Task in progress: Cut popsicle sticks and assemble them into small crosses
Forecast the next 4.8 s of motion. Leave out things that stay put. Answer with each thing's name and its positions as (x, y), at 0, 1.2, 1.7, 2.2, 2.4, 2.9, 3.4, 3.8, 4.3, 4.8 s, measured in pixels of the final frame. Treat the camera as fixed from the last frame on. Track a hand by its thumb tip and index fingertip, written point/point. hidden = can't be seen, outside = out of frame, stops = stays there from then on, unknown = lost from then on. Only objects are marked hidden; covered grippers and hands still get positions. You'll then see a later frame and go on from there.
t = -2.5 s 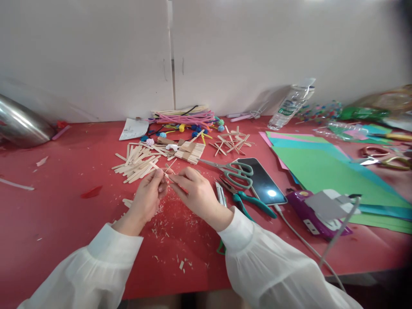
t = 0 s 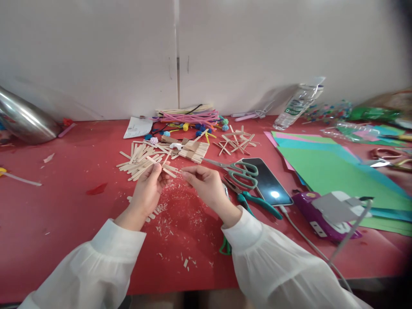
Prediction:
small popsicle-stick cross: (162, 167) (165, 168) (166, 167) (166, 168) (165, 170) (172, 172) stops
left hand: (163, 163)/(167, 163) (165, 166)/(170, 168) (166, 166)/(161, 169) (166, 166)/(160, 171) (166, 167)/(161, 168) (171, 170)/(169, 168) (172, 171)/(168, 168) (174, 173)/(171, 173) stops

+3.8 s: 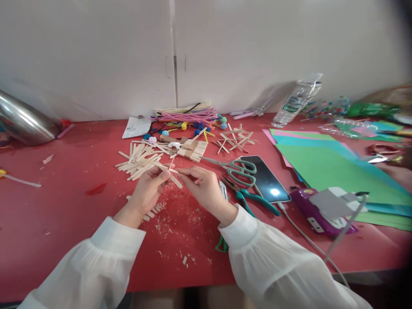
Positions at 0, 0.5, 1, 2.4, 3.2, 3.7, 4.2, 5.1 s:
right hand: (180, 176)/(173, 174) (180, 175)/(174, 173) (180, 177)/(175, 175) (180, 175)/(176, 176) (180, 174)/(177, 176) (184, 170)/(183, 165) (177, 183)/(175, 180) (180, 179)/(178, 181)

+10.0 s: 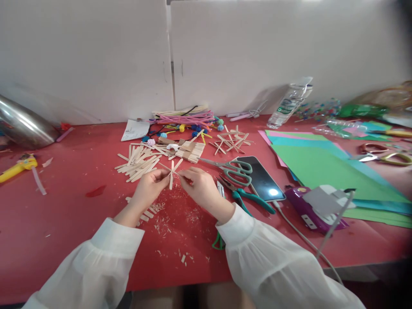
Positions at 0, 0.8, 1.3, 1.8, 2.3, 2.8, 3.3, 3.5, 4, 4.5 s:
small popsicle-stick cross: (172, 173) (174, 180) (174, 181) (189, 160) (216, 144) (214, 145) (217, 137) (209, 137) stops
left hand: (175, 176)/(174, 177) (170, 182)/(174, 177) (162, 178)/(170, 174) (156, 168)/(157, 160) (159, 168)/(160, 165) (161, 169)/(162, 167) (164, 169)/(164, 167) stops
right hand: (181, 178)/(177, 180) (184, 184)/(179, 185) (183, 183)/(181, 180) (200, 159)/(196, 159) (218, 128)/(220, 129) (216, 135)/(218, 132) (215, 142)/(219, 139) (210, 137)/(213, 136) (213, 141)/(216, 138) (217, 139)/(221, 139)

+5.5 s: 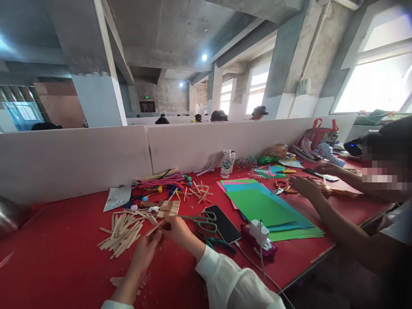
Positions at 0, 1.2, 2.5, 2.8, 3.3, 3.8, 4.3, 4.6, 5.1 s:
left hand: (162, 229)/(166, 227) (159, 233)/(159, 232) (160, 231)/(159, 233) (158, 231)/(158, 235) (155, 231)/(156, 239) (158, 232)/(159, 238) (158, 232)/(160, 239) (158, 233)/(161, 239) (159, 234)/(160, 235)
right hand: (163, 231)/(161, 231) (163, 236)/(159, 237) (162, 238)/(157, 230) (161, 237)/(158, 230) (158, 240)/(160, 239) (156, 242)/(162, 241) (157, 245)/(156, 242) (157, 244)/(159, 241) (162, 238)/(166, 238)

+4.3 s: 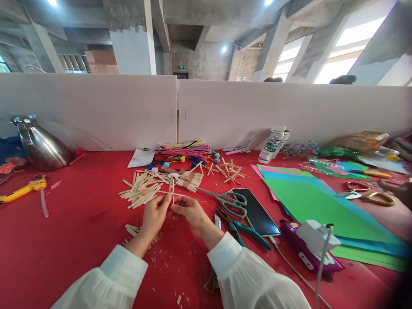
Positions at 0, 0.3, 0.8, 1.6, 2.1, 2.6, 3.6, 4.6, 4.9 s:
right hand: (170, 207)/(170, 204) (170, 206)/(173, 204) (177, 202)/(181, 203) (177, 201)/(178, 199) (176, 202)/(173, 194) (183, 198)/(178, 199) (178, 203)/(178, 193) (177, 201)/(183, 203) (177, 201)/(182, 202)

